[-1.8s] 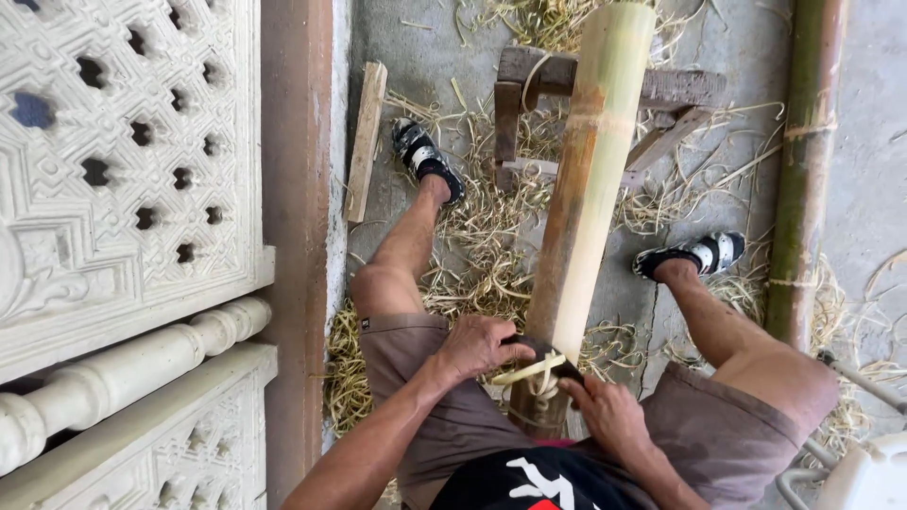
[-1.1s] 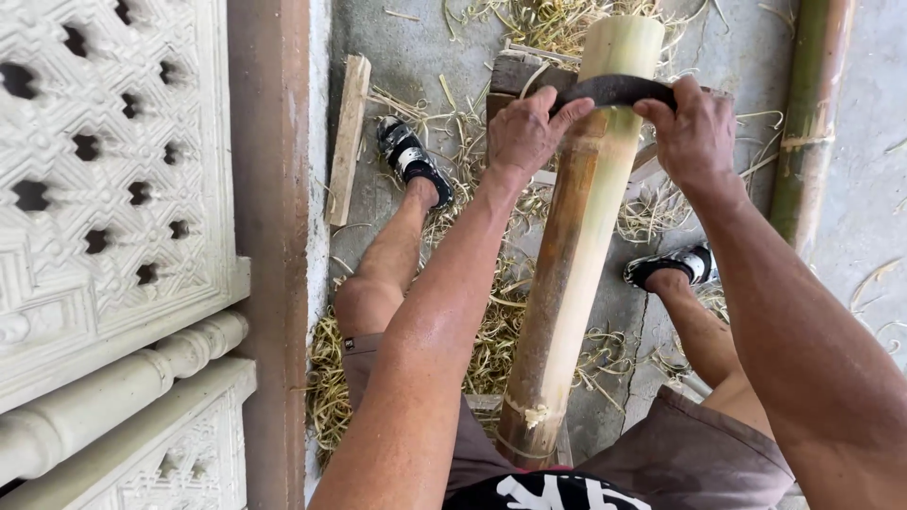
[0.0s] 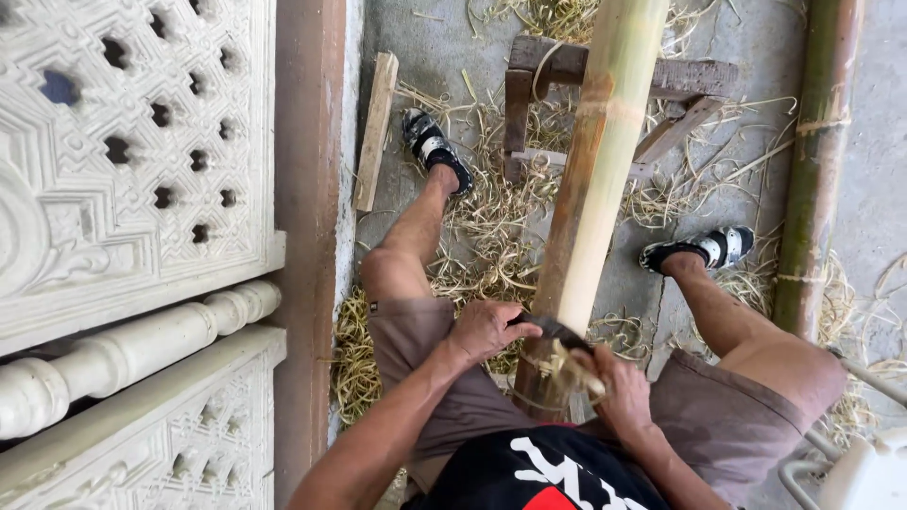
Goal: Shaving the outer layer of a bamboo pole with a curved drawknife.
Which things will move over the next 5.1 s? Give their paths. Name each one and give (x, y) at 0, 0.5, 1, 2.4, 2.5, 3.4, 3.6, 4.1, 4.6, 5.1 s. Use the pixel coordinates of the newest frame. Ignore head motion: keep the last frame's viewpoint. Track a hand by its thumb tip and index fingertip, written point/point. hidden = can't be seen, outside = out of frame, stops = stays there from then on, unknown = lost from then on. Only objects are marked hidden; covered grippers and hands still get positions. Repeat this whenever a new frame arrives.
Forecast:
curved dark drawknife: (558, 331) (599, 115) (605, 87) (619, 98) (620, 94) (580, 306) (588, 297) (572, 321) (404, 245) (430, 232)
left hand: (539, 334)/(502, 329) (569, 126)/(547, 143) (583, 101)/(550, 117) (590, 111)/(566, 126) (594, 108)/(564, 121) (562, 321)/(530, 322) (564, 304)/(535, 302) (543, 342)/(510, 339) (395, 282)/(407, 304) (417, 269)/(423, 294)
right hand: (578, 360)/(597, 366) (629, 120)/(645, 131) (628, 100)/(656, 111) (645, 112)/(666, 126) (649, 107)/(667, 124) (611, 325)/(617, 333) (615, 314)/(626, 322) (615, 369)/(628, 348) (571, 359)/(569, 351) (563, 365)/(559, 362)

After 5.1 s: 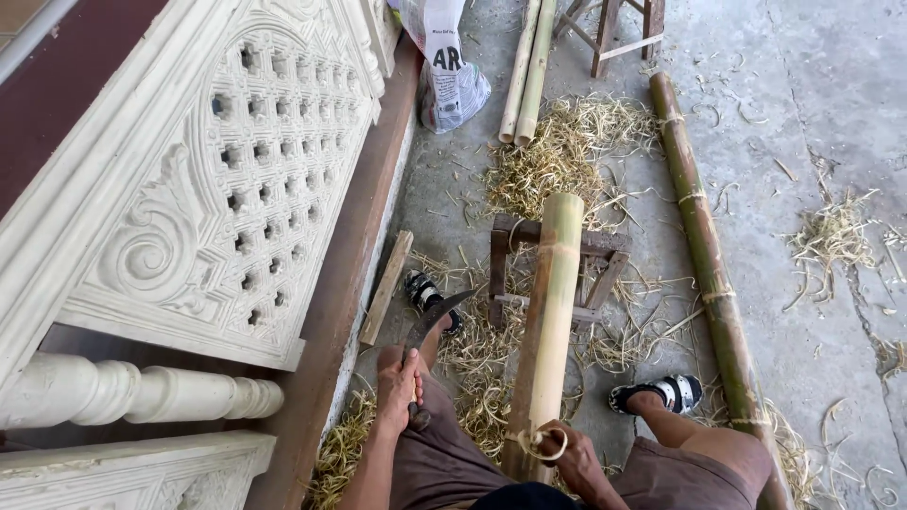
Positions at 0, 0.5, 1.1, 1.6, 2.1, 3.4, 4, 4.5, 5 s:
curved dark drawknife: (425, 322) (429, 329) (438, 329) (428, 329) (438, 333) (499, 303) (546, 231) (543, 249) (551, 217)
short, partly shaved bamboo pole: (547, 337) (547, 337) (554, 342) (550, 346) (549, 349) (542, 357) stops
curled bamboo shaving: (546, 443) (522, 429) hidden hidden hidden hidden hidden hidden hidden
left hand: (415, 350)/(418, 375) (422, 353)/(423, 378) (433, 353)/(432, 379) (423, 352)/(423, 378) (433, 356)/(435, 382) (485, 319)/(480, 341) (529, 232)/(514, 249) (528, 252)/(510, 270) (536, 219)/(520, 237)
right hand: (539, 443)/(536, 445) (533, 426)/(534, 429) (522, 410)/(571, 408) (512, 394)/(560, 400) (527, 400)/(567, 400) (553, 379)/(585, 369) (565, 239)/(572, 244) (559, 259)/(579, 268) (567, 225)/(576, 232)

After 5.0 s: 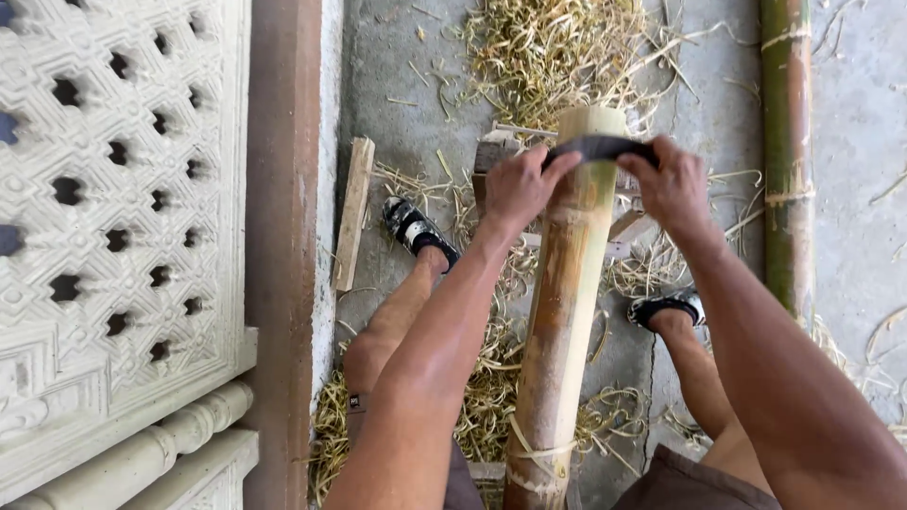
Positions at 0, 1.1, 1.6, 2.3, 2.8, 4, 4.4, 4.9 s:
curved dark drawknife: (598, 147) (563, 376) (604, 152) (585, 264) (557, 450) (597, 300) (568, 442) (599, 284)
left hand: (572, 161)/(544, 179) (535, 377)/(506, 382) (582, 168)/(545, 181) (561, 275)/(529, 283) (545, 456)/(505, 452) (575, 312)/(539, 317) (547, 454)/(510, 454) (582, 292)/(540, 303)
right hand: (624, 160)/(636, 168) (585, 403)/(585, 393) (622, 168)/(642, 174) (609, 271)/(628, 281) (584, 477)/(597, 485) (614, 312)/(638, 324) (591, 453)/(613, 466) (619, 295)/(628, 305)

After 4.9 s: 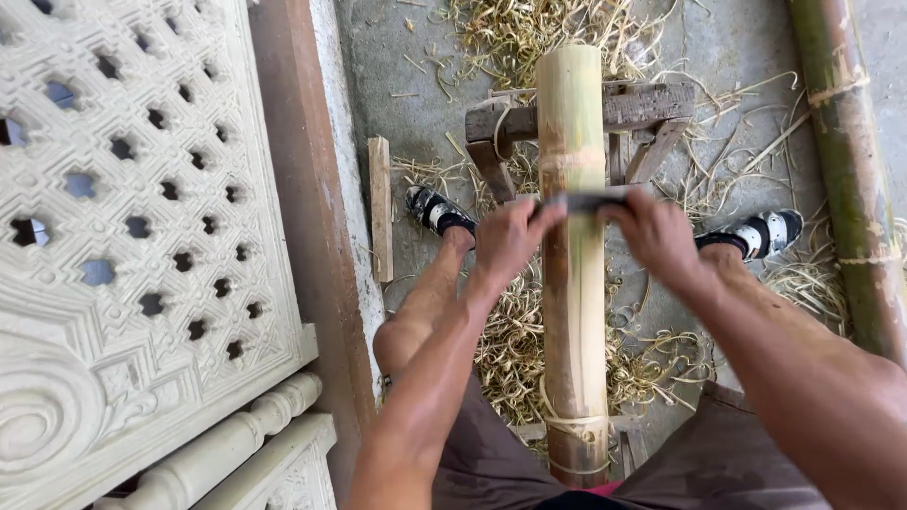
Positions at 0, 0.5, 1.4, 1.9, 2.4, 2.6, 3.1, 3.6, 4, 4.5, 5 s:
curved dark drawknife: (582, 203) (578, 109) (578, 397) (565, 83) (584, 177) (587, 246) (583, 390) (570, 130) (572, 282) (553, 282) (525, 107)
left hand: (561, 212)/(528, 233) (555, 127)/(524, 146) (567, 403)/(532, 404) (544, 96)/(516, 119) (564, 195)/(533, 207) (568, 260)/(536, 270) (567, 395)/(535, 396) (542, 155)/(520, 167) (549, 294)/(525, 301) (527, 293)/(517, 295) (506, 127)/(487, 141)
right hand: (607, 209)/(621, 217) (601, 113)/(615, 105) (604, 413)/(618, 418) (591, 86)/(608, 91) (608, 186)/(623, 192) (613, 254)/(633, 262) (606, 407)/(627, 403) (595, 136)/(614, 140) (601, 286)/(621, 293) (580, 297)/(609, 302) (548, 107)/(581, 108)

